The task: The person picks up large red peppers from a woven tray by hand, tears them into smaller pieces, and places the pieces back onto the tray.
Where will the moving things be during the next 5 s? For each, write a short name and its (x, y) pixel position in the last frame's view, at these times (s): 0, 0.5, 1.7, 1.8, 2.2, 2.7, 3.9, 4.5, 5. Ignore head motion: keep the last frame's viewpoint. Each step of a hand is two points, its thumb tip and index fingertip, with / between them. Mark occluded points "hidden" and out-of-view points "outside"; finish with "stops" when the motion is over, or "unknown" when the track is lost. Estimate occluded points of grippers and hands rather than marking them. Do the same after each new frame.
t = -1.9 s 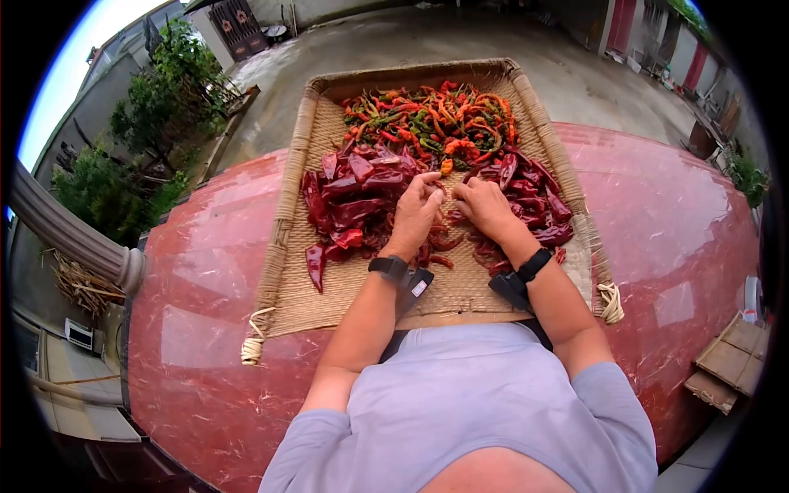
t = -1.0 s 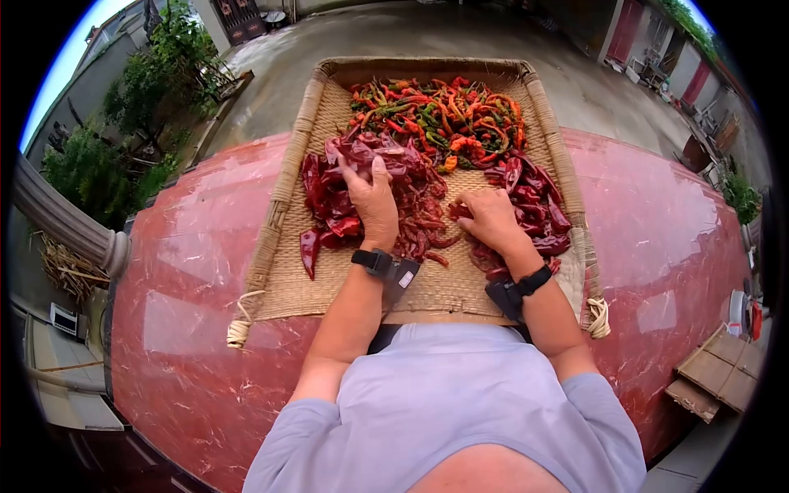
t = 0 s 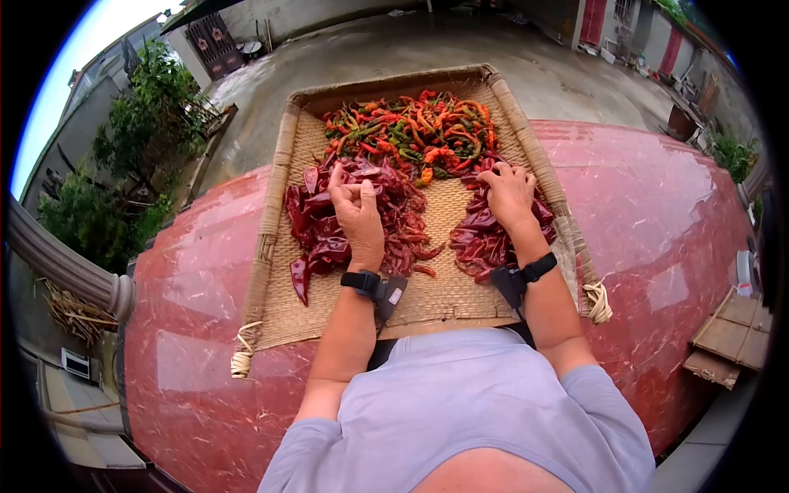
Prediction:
dried dark red pepper: (486, 170) (426, 197) hidden hidden hidden hidden hidden hidden hidden
large dark red pepper: hidden hidden hidden hidden (516, 172) (508, 156) hidden hidden hidden
long dark red pepper: hidden hidden hidden hidden hidden hidden hidden (499, 180) (455, 158)
left hand: (365, 179)/(338, 164) (439, 212)/(432, 200) (406, 185)/(404, 177) (401, 184)/(402, 181) (344, 183)/(315, 175) (404, 191)/(405, 181) (412, 189)/(409, 174) (343, 184)/(325, 171) (419, 191)/(416, 181)
right hand: (494, 188)/(483, 177) (434, 199)/(427, 189) (444, 191)/(436, 186) (445, 186)/(437, 178) (525, 178)/(521, 169) (514, 159)/(513, 149) (457, 178)/(457, 169) (509, 189)/(519, 179) (474, 169)/(479, 165)

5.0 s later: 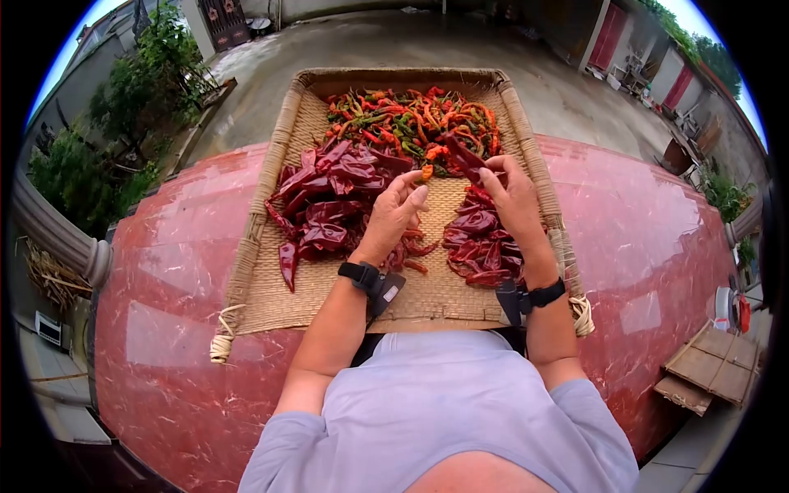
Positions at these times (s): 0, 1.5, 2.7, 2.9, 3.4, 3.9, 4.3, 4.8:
long dark red pepper: hidden hidden (436, 192) (406, 174) (371, 168) hidden hidden hidden
dried dark red pepper: hidden hidden hidden hidden (481, 199) (469, 197) (449, 203) hidden
left hand: (424, 186)/(421, 176) (392, 171)/(391, 171) (429, 192)/(429, 193) (394, 172)/(392, 182) (365, 164)/(360, 166) (406, 183)/(407, 177) (438, 202)/(438, 209) (352, 158)/(325, 148)
right hand: (483, 171)/(488, 169) (479, 189)/(481, 178) (451, 204)/(452, 195) (495, 171)/(496, 166) (498, 200)/(499, 200) (479, 203)/(482, 193) (466, 193)/(464, 185) (483, 199)/(486, 190)

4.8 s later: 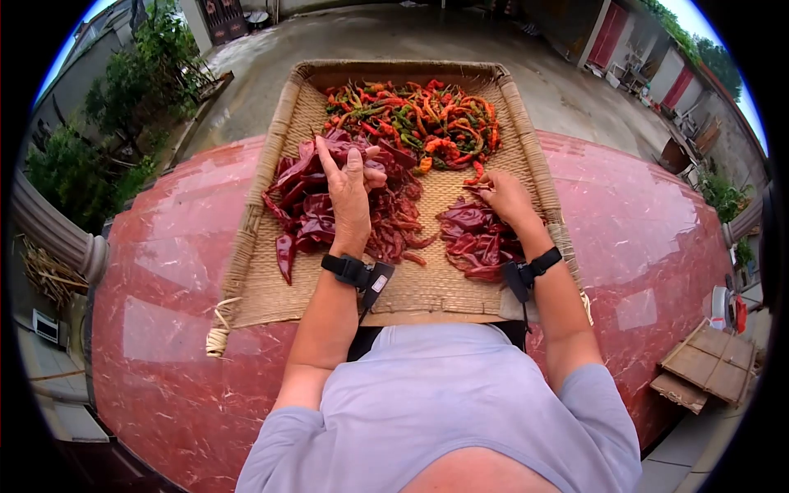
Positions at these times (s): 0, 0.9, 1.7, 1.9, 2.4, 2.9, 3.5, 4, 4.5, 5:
broad dark red pepper: hidden (469, 217) (467, 212) (448, 201) (390, 154) (390, 158) (390, 158) (390, 158) hidden hidden
broad dark red pepper: hidden hidden hidden hidden (474, 206) (474, 207) (455, 213) (425, 187) hidden hidden
dried dark red pepper: hidden hidden hidden hidden hidden hidden hidden hidden (492, 201) (440, 210)
left hand: (352, 149)/(324, 139) (382, 162)/(378, 140) (448, 207)/(450, 196) (445, 205)/(447, 200) (385, 160)/(377, 153) (454, 214)/(456, 205) (450, 205)/(451, 201) (397, 177)/(400, 179) (377, 178)/(374, 162) (435, 203)/(436, 203)
right hand: (482, 192)/(486, 184) (395, 238)/(391, 225) (476, 222)/(481, 209) (458, 207)/(456, 201) (479, 211)/(486, 200) (486, 216)/(486, 205) (460, 210)/(458, 198) (472, 199)/(473, 186) (496, 207)/(498, 196) (447, 214)/(444, 204)

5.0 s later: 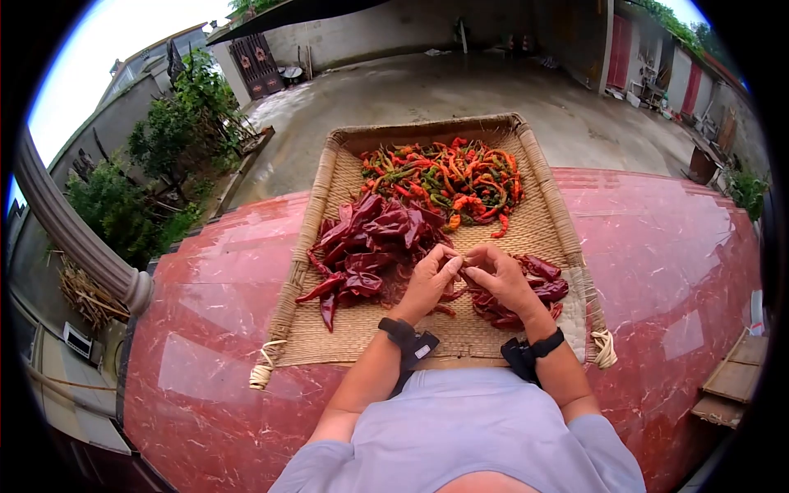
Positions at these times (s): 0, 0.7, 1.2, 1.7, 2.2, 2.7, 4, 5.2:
large dark red pepper: hidden (518, 261) (501, 250) (465, 262) (452, 245) hidden hidden hidden
left hand: (458, 258)/(460, 258) (407, 239)/(400, 223) (462, 261)/(462, 248) (442, 247)/(444, 248) (431, 241)/(431, 240) (387, 234)/(349, 224) (425, 243)/(424, 232) (429, 229)/(408, 211)
right hand: (469, 268)/(467, 259) (528, 263)/(529, 255) (489, 255)/(493, 238) (468, 275)/(469, 252) (489, 246)/(488, 237) (506, 263)/(504, 249) (481, 270)/(476, 260) (498, 275)/(498, 267)

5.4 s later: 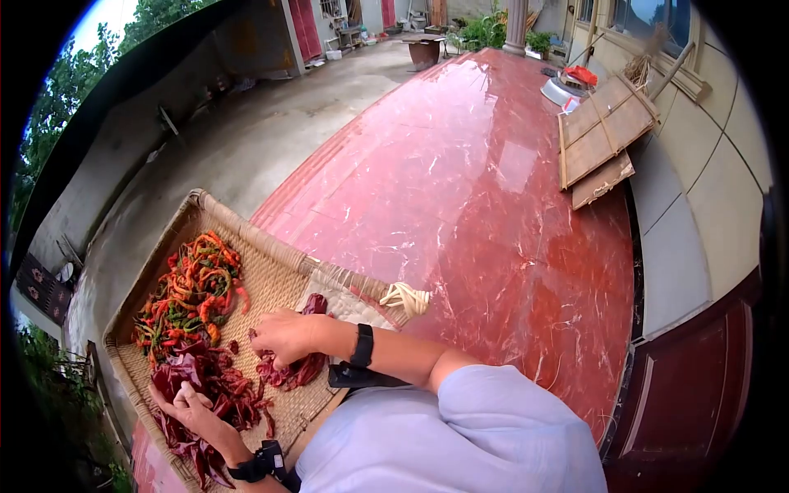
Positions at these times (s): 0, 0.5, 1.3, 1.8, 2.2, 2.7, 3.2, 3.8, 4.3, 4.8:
large dark red pepper: hidden hidden hidden (288, 336) (249, 342) (209, 379) (177, 400) hidden hidden hidden
dried dark red pepper: hidden hidden hidden hidden hidden hidden hidden (265, 345) (259, 341) (197, 382)
left hand: (179, 384)/(152, 385) (259, 361)/(244, 341) (179, 375)/(187, 373) (241, 369)/(232, 352) (256, 354)/(242, 334) (208, 392)/(201, 382) (186, 414)/(166, 406) (200, 404)/(192, 398) (229, 381)/(218, 367) (204, 393)/(200, 390)
right hand: (278, 366)/(265, 354) (298, 365)/(283, 362) (262, 339)/(262, 327) (298, 346)/(282, 331) (258, 344)/(249, 332) (257, 342)/(254, 337) (220, 321)/(221, 328) (256, 334)/(251, 325) (263, 335)/(262, 328) (248, 350)/(247, 341)

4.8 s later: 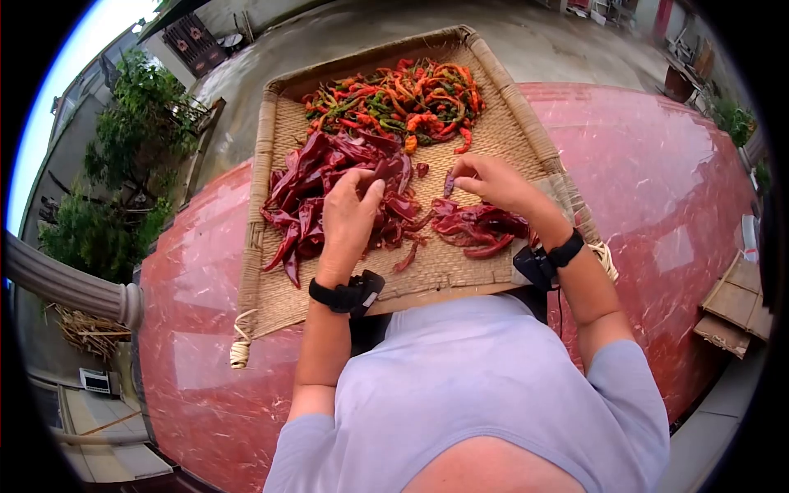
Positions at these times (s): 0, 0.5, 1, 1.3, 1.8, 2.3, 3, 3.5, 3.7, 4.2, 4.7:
dried red pepper: hidden hidden hidden (486, 249) (485, 249) (468, 217) hidden hidden hidden hidden hidden
large dark red pepper: hidden hidden hidden hidden hidden hidden (524, 229) (533, 202) (480, 161) (402, 170) hidden
glossy dark red pepper: hidden hidden hidden hidden hidden (505, 196) (505, 196) (505, 196) (505, 196) (489, 200) (472, 205)
left hand: (381, 186)/(375, 181) (427, 199)/(422, 182) (362, 181)/(348, 162) (423, 201)/(413, 179) (376, 191)/(367, 176) (471, 216)/(464, 207) (417, 208)/(406, 179) (454, 217)/(455, 205) (458, 216)/(454, 198) (385, 166)/(386, 169) (444, 209)/(433, 187)
right hand: (456, 184)/(458, 176) (443, 195)/(437, 184) (457, 178)/(439, 171) (465, 181)/(460, 176) (503, 238)/(496, 223) (484, 233)/(478, 220) (536, 233)/(527, 221) (535, 208)/(530, 198) (498, 164)/(489, 156) (477, 202)/(475, 183) (485, 211)/(489, 198)

